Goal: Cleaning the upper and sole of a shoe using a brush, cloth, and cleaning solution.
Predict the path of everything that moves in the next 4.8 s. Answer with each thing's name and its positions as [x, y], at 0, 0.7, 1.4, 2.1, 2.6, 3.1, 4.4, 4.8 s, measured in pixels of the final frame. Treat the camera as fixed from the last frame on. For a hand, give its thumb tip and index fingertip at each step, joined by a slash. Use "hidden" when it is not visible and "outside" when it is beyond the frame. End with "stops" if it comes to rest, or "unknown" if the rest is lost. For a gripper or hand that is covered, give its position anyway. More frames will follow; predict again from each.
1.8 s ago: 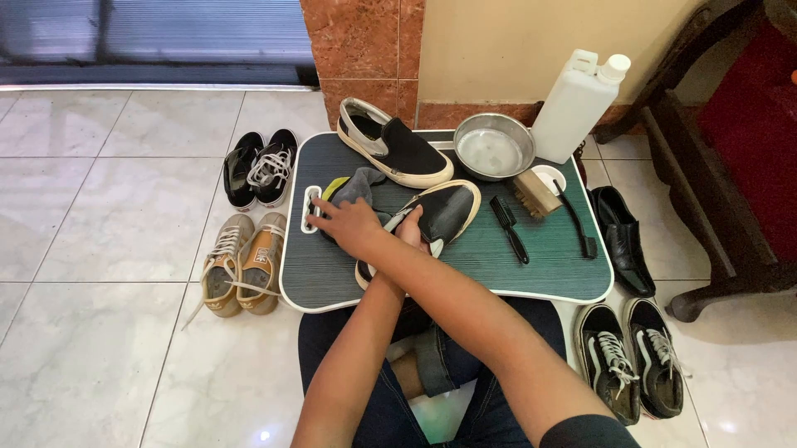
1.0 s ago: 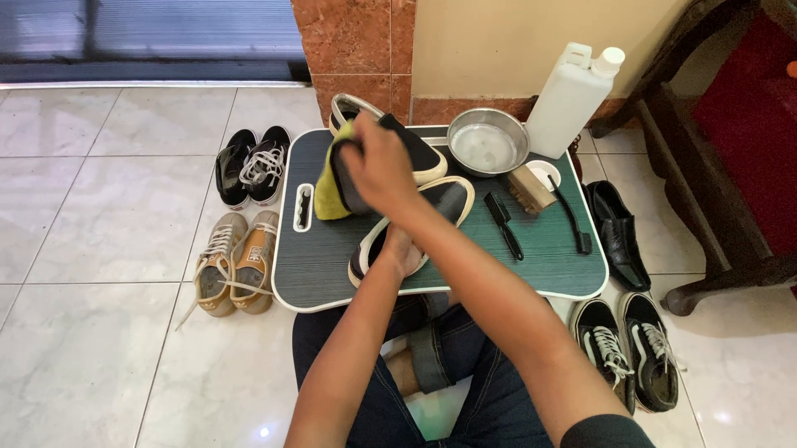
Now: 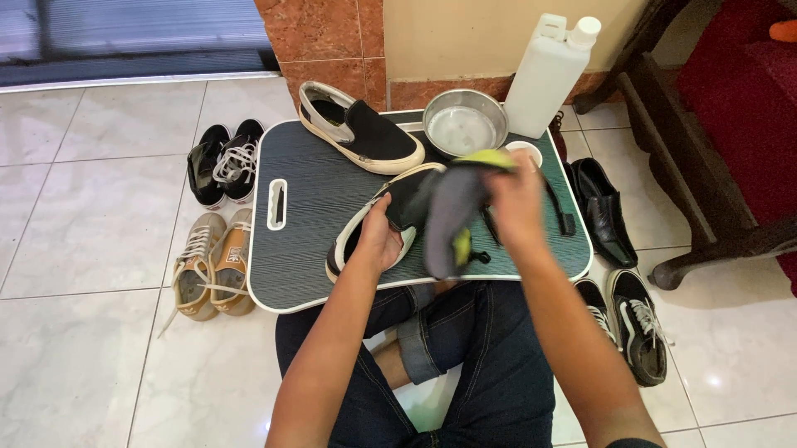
gray and yellow cloth: [457, 212] [429, 185] [409, 206] [435, 189] [413, 185] [433, 199] [444, 231] [446, 231]
left hand: [387, 191]/[401, 195] [386, 190]/[401, 195] [381, 190]/[401, 194] [385, 190]/[399, 194] [384, 187]/[400, 193] [383, 189]/[399, 193] [385, 177]/[393, 187] [390, 261]/[339, 215]
right hand: [483, 173]/[493, 161] [438, 188]/[437, 174] [407, 219]/[406, 201] [438, 211]/[433, 197] [422, 181]/[412, 176] [438, 239]/[429, 207] [444, 236]/[449, 232] [448, 233]/[451, 228]

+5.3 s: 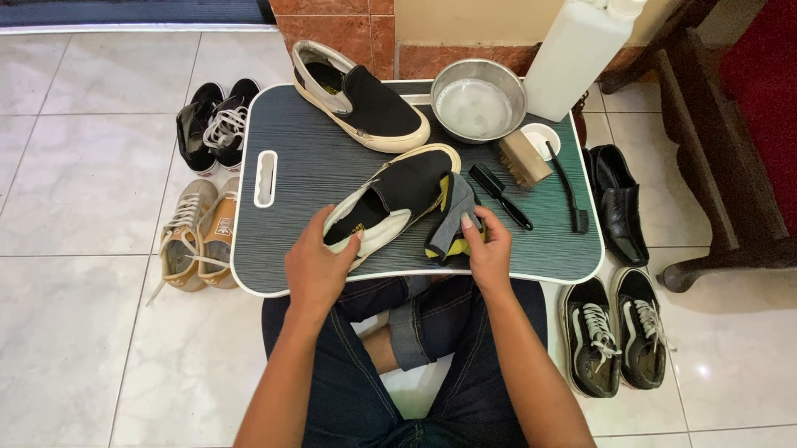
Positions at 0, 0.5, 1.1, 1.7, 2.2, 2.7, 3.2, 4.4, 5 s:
black and white slip-on shoe: [391, 202] [375, 212] [395, 192] [392, 200] [394, 200] [408, 217] stops
gray and yellow cloth: [453, 217] [357, 107] [312, 160] [326, 167] stops
short black brush: [501, 195] [501, 195] [501, 195] [501, 195] [513, 202] [524, 123] [482, 107] [497, 98] [505, 96]
left hand: [361, 236]/[331, 207] [363, 240]/[330, 217] [361, 240]/[328, 218] [371, 257]/[337, 221] [369, 254]/[330, 218] [358, 243]/[336, 223] [359, 246]/[342, 228] [358, 245]/[341, 228] [366, 247]/[344, 226]
right hand: [457, 220]/[465, 209] [354, 137]/[367, 109] [299, 190]/[306, 171] [496, 231]/[509, 201] [514, 218]/[527, 204] [535, 140]/[541, 128] [492, 107]/[504, 104] [507, 109]/[516, 103] [515, 114]/[521, 103]

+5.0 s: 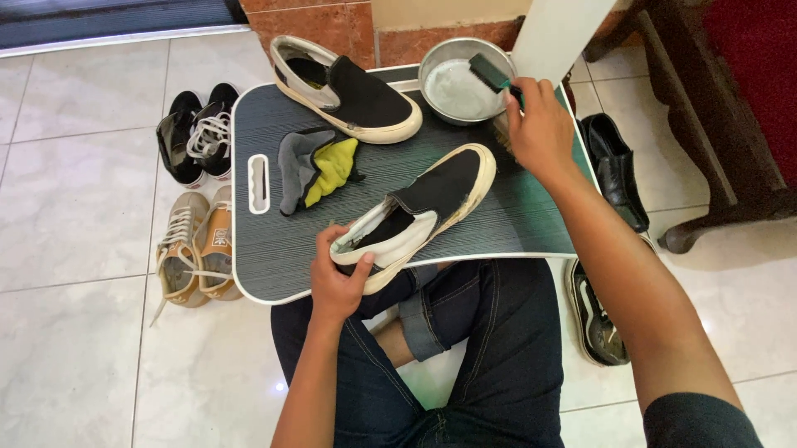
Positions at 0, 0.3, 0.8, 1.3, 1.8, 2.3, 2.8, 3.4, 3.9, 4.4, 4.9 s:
black and white slip-on shoe: [416, 214] [417, 212] [416, 212] [417, 196] [420, 191] [425, 190] [420, 193] [404, 205] stops
black and white slip-on shoe: [345, 93] [345, 93] [345, 93] [345, 93] [345, 93] [345, 93] [345, 93] [356, 94] [324, 71] [248, 98] [274, 128]
short black brush: [498, 80] [491, 98] [496, 93] [473, 207] [440, 222] [462, 194] [456, 202] [450, 206] [449, 206] [449, 203] [445, 199]
left hand: [373, 249]/[348, 229] [372, 247]/[348, 228] [369, 245]/[347, 228] [401, 243]/[375, 238] [400, 231]/[376, 238] [415, 247]/[385, 250] [407, 191]/[416, 172] [364, 104]/[344, 74] [307, 41]/[300, 37] [223, 71]/[213, 80] [257, 107]/[254, 112]
right hand: [511, 97]/[516, 85] [504, 110]/[510, 99] [518, 104]/[515, 123] [487, 237]/[492, 209] [435, 254]/[448, 215] [456, 214]/[469, 178] [455, 225]/[462, 189] [450, 230]/[453, 192] [449, 231]/[456, 192] [446, 229]/[454, 190] [446, 225]/[448, 187]

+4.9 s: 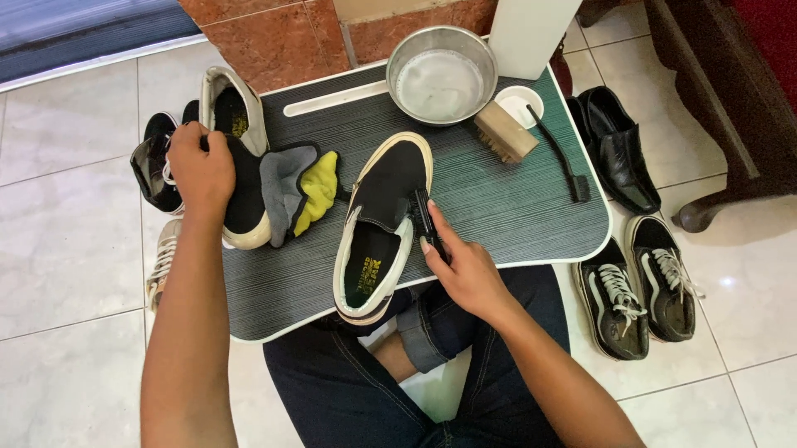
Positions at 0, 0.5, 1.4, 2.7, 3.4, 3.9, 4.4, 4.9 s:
black and white slip-on shoe: [382, 224] [388, 220] [375, 214] [361, 200] stops
short black brush: [426, 220] [427, 219] [408, 240] [394, 191] [393, 240] [389, 207] [383, 172] [380, 144]
left hand: [213, 140]/[212, 145] [391, 258]/[375, 267] [382, 190]/[376, 183] [340, 188]/[349, 154] [333, 191]/[336, 149] [339, 195]/[353, 161] stops
right hand: [431, 248]/[430, 203] [433, 247]/[433, 202] [424, 270]/[416, 225] [399, 219]/[400, 175] [402, 271]/[398, 226] [395, 233]/[394, 190] [392, 198]/[394, 156] [386, 170]/[389, 129]

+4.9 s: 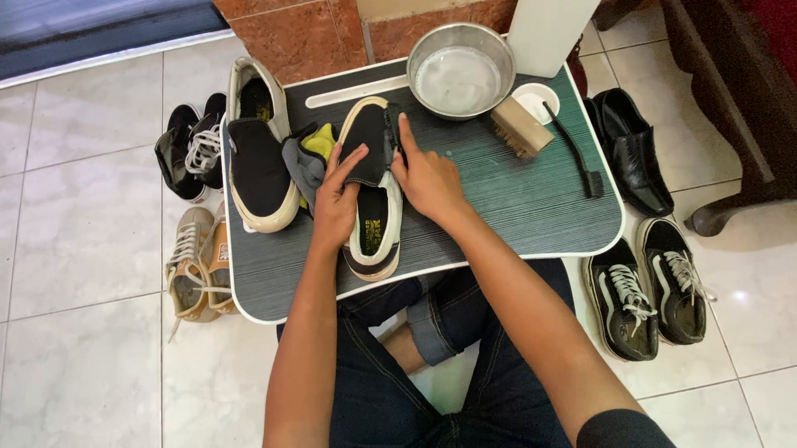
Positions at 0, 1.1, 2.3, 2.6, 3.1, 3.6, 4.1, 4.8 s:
short black brush: [395, 132] [401, 198] [406, 227] [395, 132] [436, 193] [458, 76] [461, 71] [468, 80]
right hand: [400, 157]/[403, 118] [407, 222]/[408, 180] [411, 254]/[410, 210] [400, 156]/[402, 118] [446, 226]/[442, 182] [464, 91]/[471, 67] [467, 88]/[474, 60] [471, 98]/[481, 74]

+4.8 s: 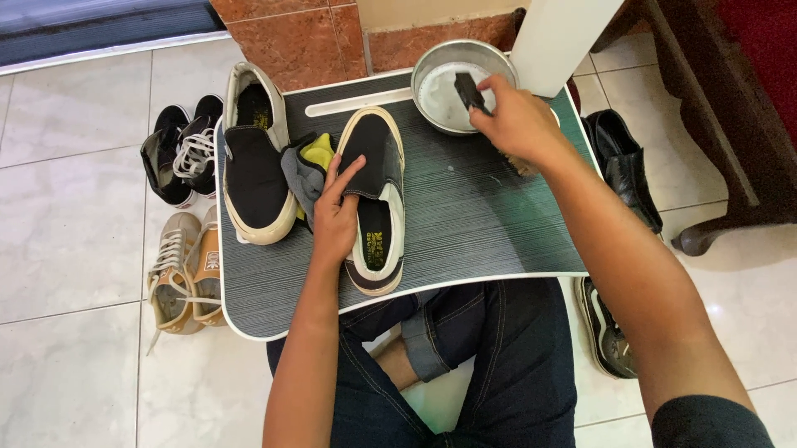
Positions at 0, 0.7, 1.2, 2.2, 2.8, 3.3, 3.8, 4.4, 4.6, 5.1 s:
short black brush: [472, 97] [451, 187] [397, 192] [399, 199] [398, 201] [401, 194] [398, 198] [394, 195] [396, 214] [408, 255]
left hand: [354, 199]/[365, 164] [353, 190]/[363, 155] [355, 190]/[360, 153] [379, 199]/[380, 193] [379, 200]/[379, 193] [382, 188]/[381, 195] [380, 185]/[379, 192] [376, 184]/[375, 188] stops
right hand: [475, 115]/[485, 91] [458, 196]/[454, 168] [402, 218]/[404, 180] [405, 221]/[405, 185] [400, 227]/[404, 188] [404, 220]/[405, 180] [406, 222]/[403, 186] [403, 223]/[399, 184] [405, 243]/[398, 205] [417, 285]/[414, 244]

